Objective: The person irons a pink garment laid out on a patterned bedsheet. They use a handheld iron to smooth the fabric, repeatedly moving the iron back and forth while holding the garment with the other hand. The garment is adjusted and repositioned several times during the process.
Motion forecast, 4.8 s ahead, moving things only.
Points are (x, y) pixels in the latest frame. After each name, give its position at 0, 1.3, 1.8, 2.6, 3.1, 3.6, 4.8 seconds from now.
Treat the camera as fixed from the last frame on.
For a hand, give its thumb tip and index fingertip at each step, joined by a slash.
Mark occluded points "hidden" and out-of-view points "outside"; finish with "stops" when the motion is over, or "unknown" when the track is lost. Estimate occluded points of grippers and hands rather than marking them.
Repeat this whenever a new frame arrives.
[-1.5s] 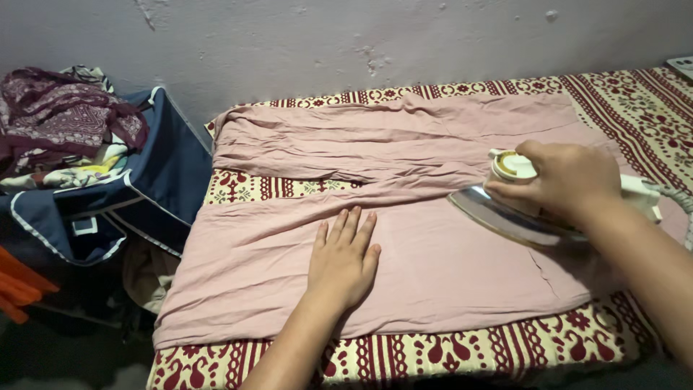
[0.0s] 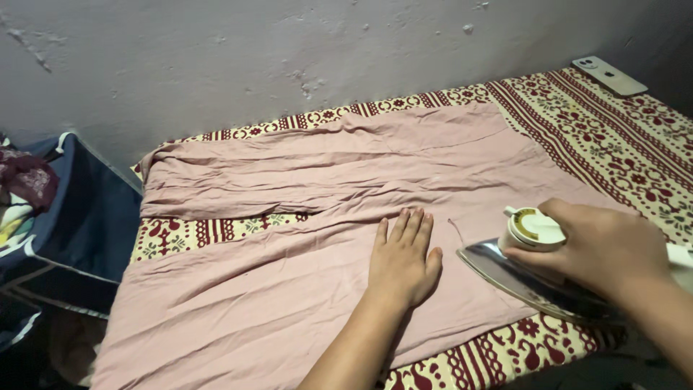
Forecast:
white electric iron: (568, 275) (495, 212) (586, 248) (599, 213) (588, 222) (557, 213) (532, 202)
left hand: (437, 250)/(424, 213) (387, 214)/(384, 192) (409, 222)/(398, 198) (428, 238)/(413, 208) (432, 247)/(414, 215) stops
right hand: (511, 254)/(547, 219) (438, 198)/(467, 165) (545, 222)/(571, 204) (550, 173)/(606, 167) (536, 186)/(581, 171) (515, 174)/(560, 173) (497, 163)/(536, 133)

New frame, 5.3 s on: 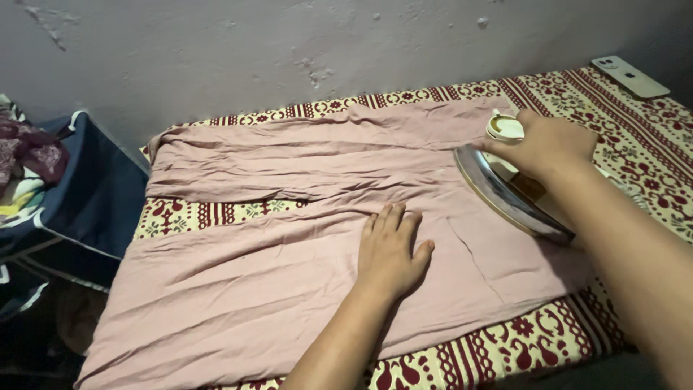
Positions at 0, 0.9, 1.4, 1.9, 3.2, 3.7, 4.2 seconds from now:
white electric iron: (523, 186) (493, 198) (484, 202) (479, 197) (455, 190) (442, 214) (420, 232)
pink trousers: (352, 222) (352, 222) (354, 222) (365, 225) (350, 218) (344, 223) (311, 234)
left hand: (430, 243)/(415, 211) (371, 173)/(366, 149) (372, 152)/(365, 145) (380, 139)/(374, 128) (341, 178)/(329, 167) (334, 203)/(332, 181) (391, 340)/(378, 337)
right hand: (473, 149)/(518, 129) (447, 189)/(477, 157) (435, 194)/(462, 164) (430, 190)/(463, 159) (400, 171)/(437, 148) (388, 198)/(428, 172) (373, 224)/(403, 191)

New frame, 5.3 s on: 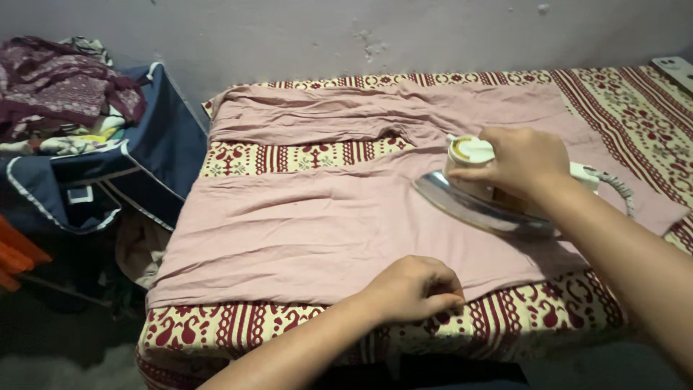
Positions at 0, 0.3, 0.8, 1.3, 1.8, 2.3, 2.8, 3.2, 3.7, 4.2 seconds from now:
white electric iron: (498, 197) (485, 170) (452, 169) (442, 206) (427, 183) (411, 159) (404, 192) (385, 157) (367, 164) (365, 204)
left hand: (456, 304)/(456, 296) (455, 298)/(460, 295) (450, 287)/(455, 287) (313, 180)/(318, 179) (292, 165)/(286, 163) (284, 160)/(278, 159) (284, 161)/(278, 159) (273, 157)/(275, 151) (246, 157)/(243, 138) (242, 156)/(241, 139)
right hand: (452, 178)/(486, 151) (439, 149)/(473, 128) (403, 155)/(436, 124) (399, 197)/(425, 163) (380, 167)/(408, 139) (361, 143)/(396, 117) (359, 184)/(387, 149) (339, 143)/(370, 117) (320, 155)/(355, 128) (323, 201)/(347, 163)

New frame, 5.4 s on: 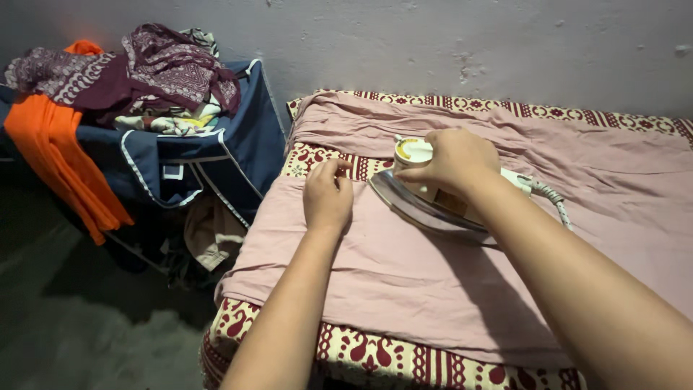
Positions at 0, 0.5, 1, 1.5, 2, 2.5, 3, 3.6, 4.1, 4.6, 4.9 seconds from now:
white electric iron: (442, 198) (473, 296) (481, 244) (481, 277) (492, 330) (452, 251) (419, 313) (394, 305) (367, 208) (406, 285) (410, 259)
left hand: (341, 175)/(346, 167) (356, 213)/(357, 205) (366, 248)/(359, 244) (183, 214)/(157, 207) (363, 229)/(346, 190) (325, 205)/(321, 187) (248, 226)/(256, 208) (245, 230)/(249, 200) (221, 239)/(239, 200) (245, 241)/(261, 204) (280, 239)/(290, 212)
right hand: (395, 179)/(428, 155) (419, 280)/(455, 250) (432, 226)/(471, 205) (424, 260)/(461, 223) (443, 308)/(458, 260) (402, 233)/(438, 206) (373, 305)/(400, 261) (357, 303)/(367, 250) (320, 194)/(346, 150) (363, 284)/(391, 241) (361, 254)/(399, 217)

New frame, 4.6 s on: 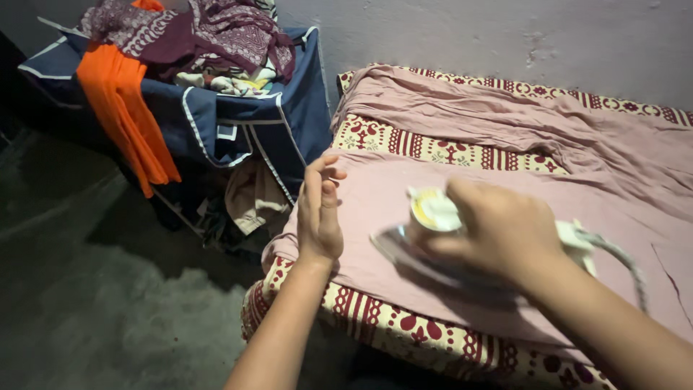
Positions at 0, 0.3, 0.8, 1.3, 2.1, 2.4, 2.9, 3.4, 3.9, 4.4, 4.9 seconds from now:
white electric iron: (471, 249) (474, 226) (473, 198) (552, 189) (470, 170) (477, 188) (467, 167) (502, 309) (425, 212) (579, 339) (588, 231)
left hand: (325, 186)/(333, 158) (356, 189)/(359, 168) (373, 184)/(370, 164) (391, 219)/(377, 179) (390, 219)/(377, 183) (390, 215)/(377, 188) (386, 211)/(375, 184) (363, 188)/(363, 168) (299, 165)/(306, 144) (403, 205)/(377, 167) (463, 221)/(440, 181)
right hand: (426, 244)/(458, 205) (424, 216)/(466, 184) (434, 182)/(465, 155) (504, 162)/(548, 129) (430, 153)/(461, 127) (439, 173)/(466, 145) (425, 148)/(457, 121) (462, 303)/(478, 250) (381, 201)/(407, 157) (526, 328)/(556, 276) (541, 193)/(585, 172)

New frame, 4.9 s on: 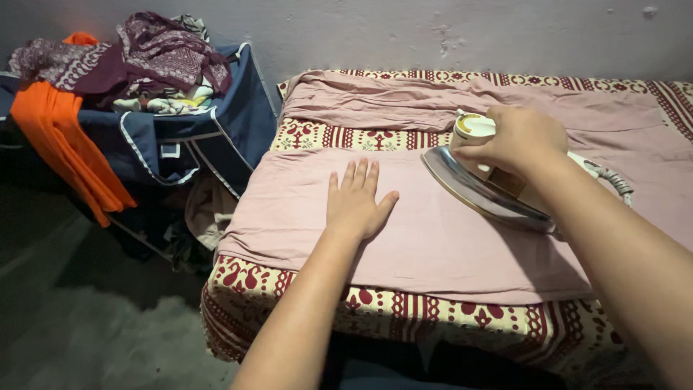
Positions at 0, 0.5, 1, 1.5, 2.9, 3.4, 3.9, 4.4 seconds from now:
white electric iron: (498, 182) (507, 238) (448, 166) (427, 158) (599, 216) (606, 205) (651, 204) (589, 257)
left hand: (396, 193)/(371, 160) (383, 177)/(364, 156) (365, 163)/(356, 148) (346, 154)/(343, 138) (441, 182)/(411, 148) (441, 183)/(413, 147) (439, 178)/(417, 144) (433, 164)/(417, 140)
right hand: (453, 154)/(489, 130) (462, 226)/(493, 188) (408, 149)/(431, 119) (388, 143)/(413, 114) (556, 192)/(590, 164) (565, 182)/(588, 160) (609, 180)/(641, 161) (551, 269)/(550, 224)

